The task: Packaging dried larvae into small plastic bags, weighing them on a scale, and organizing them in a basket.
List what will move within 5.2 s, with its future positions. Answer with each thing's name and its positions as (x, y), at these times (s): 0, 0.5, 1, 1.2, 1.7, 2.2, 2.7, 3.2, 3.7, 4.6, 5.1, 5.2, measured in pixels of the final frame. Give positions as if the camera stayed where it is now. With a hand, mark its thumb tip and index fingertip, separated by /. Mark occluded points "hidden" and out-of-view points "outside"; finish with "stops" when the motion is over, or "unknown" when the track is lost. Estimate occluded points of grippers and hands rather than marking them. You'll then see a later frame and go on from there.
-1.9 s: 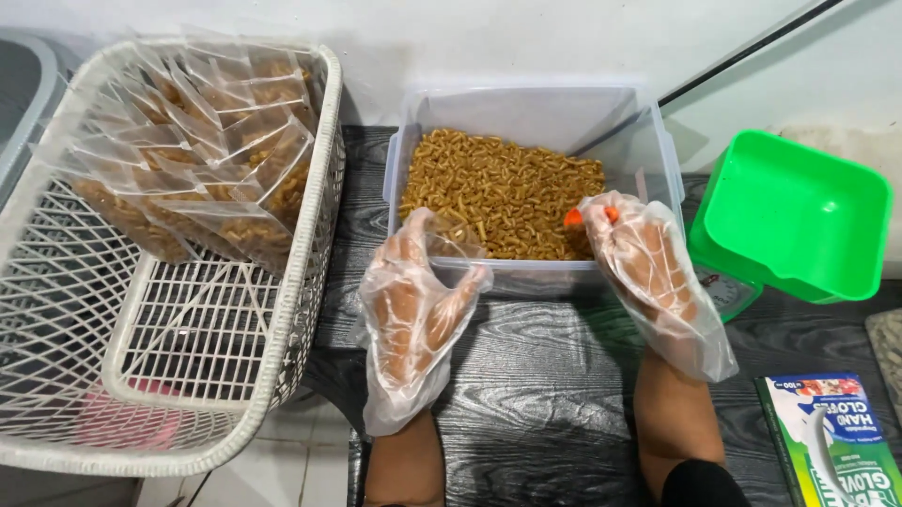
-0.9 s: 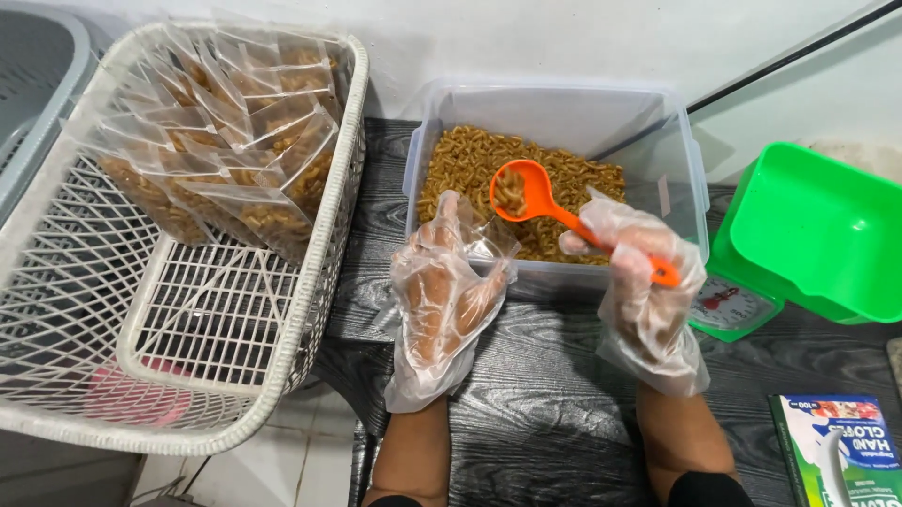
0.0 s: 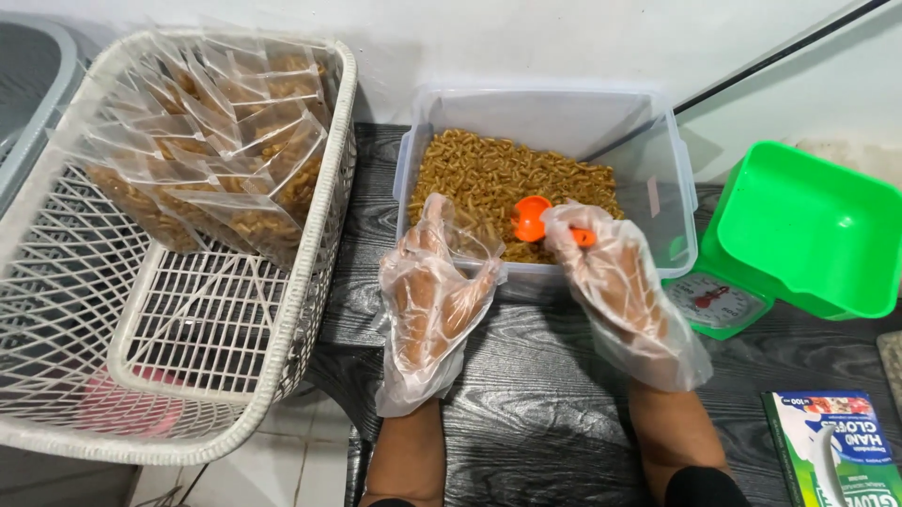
orange plastic ladle: (541, 224) (534, 230) (530, 226) (511, 245) (576, 215) (535, 235) (509, 247) (546, 219) (499, 244) (528, 242) (538, 222) (547, 213)
small clear bag of dried larvae: (469, 239) (471, 242) (470, 244) (468, 245) (455, 242) (462, 244) (461, 247) (466, 245) (459, 247) (448, 244) (452, 247) (459, 246)
left hand: (511, 262)/(434, 192) (507, 262)/(435, 192) (508, 260)/(436, 194) (502, 255)/(434, 194) (501, 261)/(426, 193) (500, 262)/(431, 192) (497, 265)/(431, 195) (494, 263)/(432, 191) (499, 258)/(427, 187) (488, 254)/(417, 193) (496, 257)/(426, 189) (494, 261)/(428, 190)
right hand: (555, 220)/(550, 224) (558, 218)/(549, 231) (550, 277)/(548, 260) (530, 309)/(523, 302) (581, 239)/(585, 233) (546, 231)/(548, 235) (534, 226)/(531, 236) (584, 218)/(566, 229) (566, 267)/(565, 257) (540, 232)/(543, 239) (591, 209)/(567, 222) (601, 221)/(577, 218)

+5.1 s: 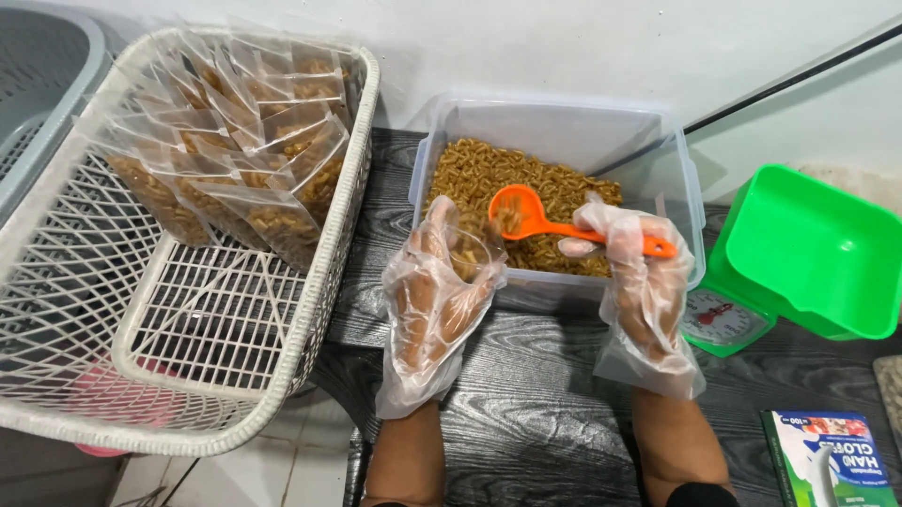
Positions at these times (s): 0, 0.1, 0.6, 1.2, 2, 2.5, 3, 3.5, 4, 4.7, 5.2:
orange plastic ladle: (558, 228) (568, 220) (528, 247) (548, 225) (567, 227) (519, 253) (589, 245) (557, 248) (581, 229) (581, 213) (536, 245)
small clear bag of dried larvae: (469, 249) (475, 249) (474, 252) (472, 249) (475, 251) (465, 254) (439, 256) (463, 252) (482, 253) (475, 249) (451, 248)
left hand: (513, 261)/(446, 192) (509, 265)/(447, 193) (514, 263)/(448, 197) (518, 267)/(445, 195) (509, 267)/(451, 198) (499, 259)/(440, 197) (499, 268)/(421, 200) (504, 267)/(433, 195) (515, 273)/(453, 193) (512, 268)/(449, 195) (493, 265)/(417, 194)
right hand: (613, 217)/(586, 229) (623, 228)/(597, 225) (547, 323)/(546, 321) (570, 235)/(558, 235) (644, 288)/(592, 255) (554, 366)/(525, 307) (592, 257)/(587, 244) (590, 231)/(575, 234) (669, 265)/(628, 253) (592, 280)/(587, 263) (546, 241)/(544, 248)

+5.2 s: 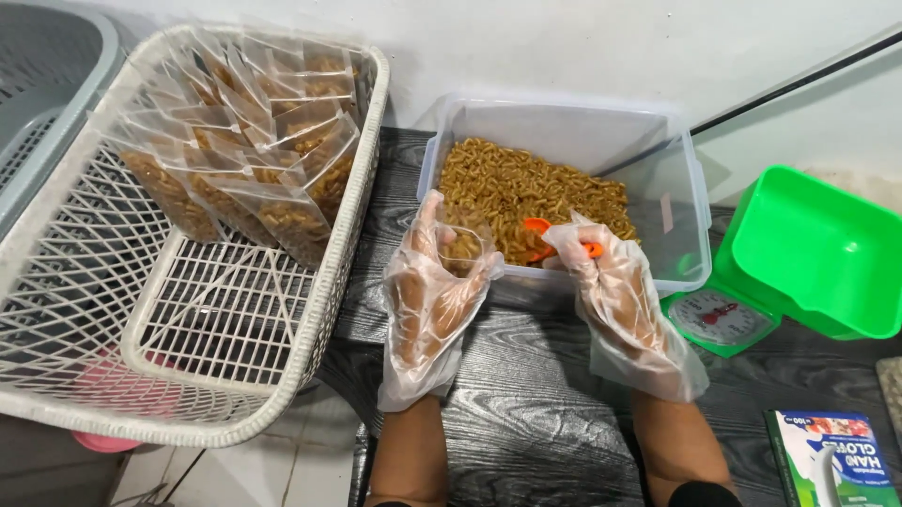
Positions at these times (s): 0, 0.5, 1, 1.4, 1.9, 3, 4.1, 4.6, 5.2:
orange plastic ladle: (545, 242) (570, 225) (551, 243) (537, 244) (571, 238) (571, 236) (573, 252) stops
small clear bag of dried larvae: (461, 245) (482, 246) (491, 254) (481, 251) (458, 244) (493, 250) (545, 285) (593, 374) (608, 394)
left hand: (502, 262)/(428, 191) (519, 268)/(453, 196) (523, 269)/(468, 198) (520, 260)/(455, 188) (514, 267)/(432, 191) (533, 262)/(477, 189) (593, 309)/(527, 220) (650, 404)/(552, 305) (625, 445)/(580, 346)
right hand: (555, 238)/(553, 246) (651, 235)/(598, 232) (584, 331)/(575, 304) (567, 324)/(553, 297) (571, 236)/(577, 238) (628, 321)/(600, 283) (577, 310)/(579, 270) (608, 381)/(602, 379) (639, 371)/(657, 389)

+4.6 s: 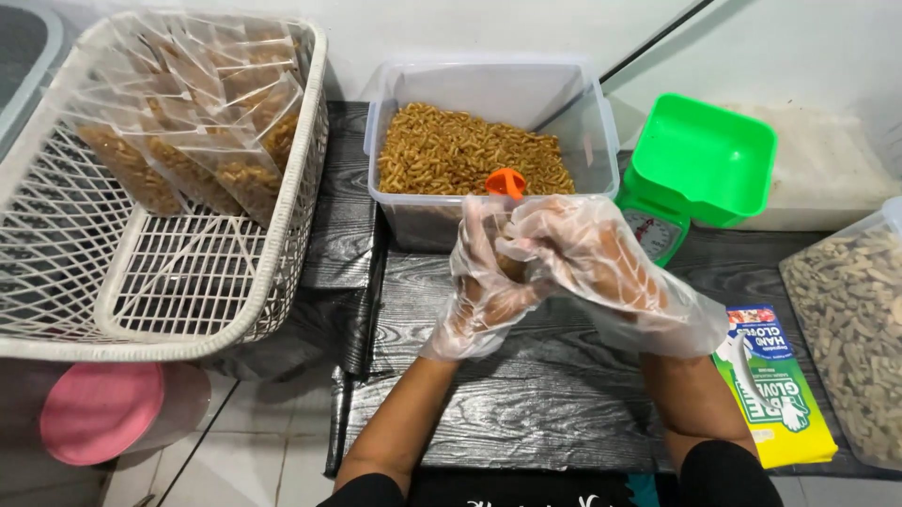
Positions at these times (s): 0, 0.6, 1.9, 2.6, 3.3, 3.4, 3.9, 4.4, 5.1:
small clear bag of dried larvae: (510, 248) (534, 278) (536, 267) (544, 276) (525, 278) (525, 280) (628, 243) (759, 108) (729, 124)
left hand: (563, 274)/(472, 198) (554, 322)/(510, 246) (484, 276)/(490, 272) (508, 298)/(506, 301) (548, 315)/(530, 249) (544, 314)/(528, 256) (657, 293)/(650, 202) (772, 140)/(745, 88) (728, 150)/(707, 80)
right hand: (517, 242)/(516, 248) (551, 248)/(570, 266) (582, 226)/(589, 257) (573, 234)/(585, 259) (560, 288)/(563, 251) (554, 298)/(549, 278) (658, 251)/(657, 252) (802, 123)/(782, 127) (777, 139)/(780, 126)

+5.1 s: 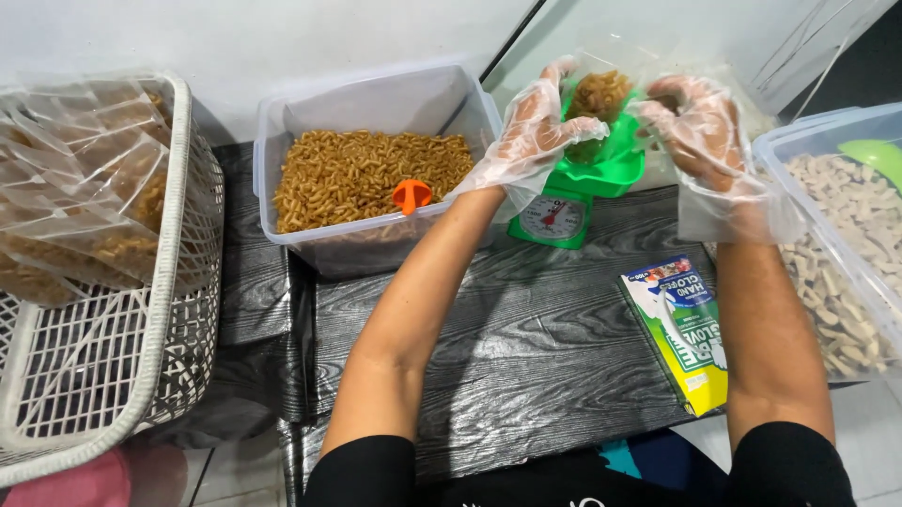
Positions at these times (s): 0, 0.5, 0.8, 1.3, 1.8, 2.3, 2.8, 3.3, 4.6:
small clear bag of dried larvae: (600, 101) (601, 100) (601, 99) (555, 163) (429, 314) (430, 324) (433, 323) (432, 328) (413, 340)
left hand: (602, 127)/(572, 62) (602, 123)/(573, 54) (608, 120)/(591, 63) (574, 182)/(562, 107) (433, 310)/(430, 289) (407, 320)/(412, 314) (406, 318)/(408, 320) (412, 318)/(414, 316) (430, 371)/(419, 327)
right hand: (647, 108)/(647, 94) (664, 95)/(670, 93) (681, 85)/(637, 96) (611, 163)/(604, 162) (458, 299)/(454, 297) (453, 309)/(450, 309) (451, 306)/(451, 305) (444, 308)/(446, 312) (408, 325)/(422, 325)

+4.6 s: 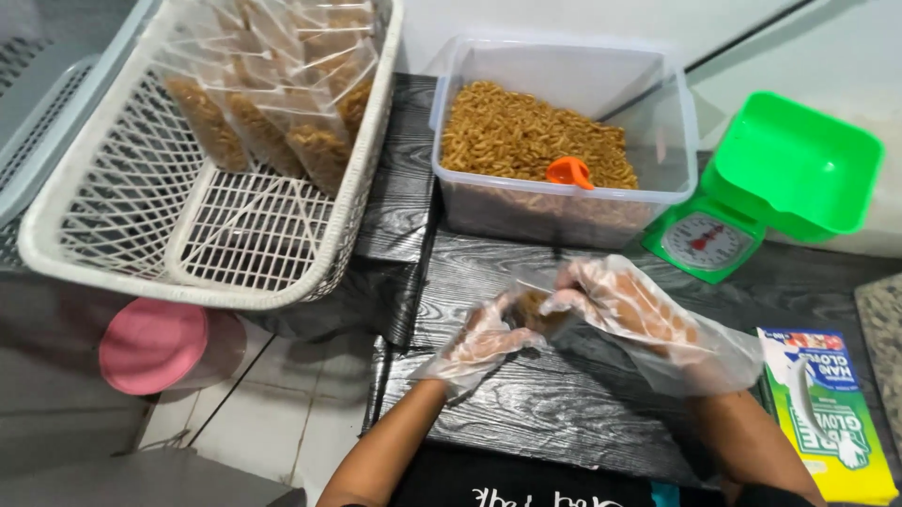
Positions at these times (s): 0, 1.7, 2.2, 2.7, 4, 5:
small clear bag of dried larvae: (538, 307) (228, 141) stops
left hand: (552, 342)/(548, 297) (258, 225)/(265, 178) (282, 178)/(267, 142) (586, 318)/(615, 316) (624, 290)/(631, 285) (622, 292)/(629, 285)
right hand: (554, 291)/(562, 295) (223, 127)/(270, 142) (610, 288)/(580, 293) (749, 337)/(742, 327) outside outside

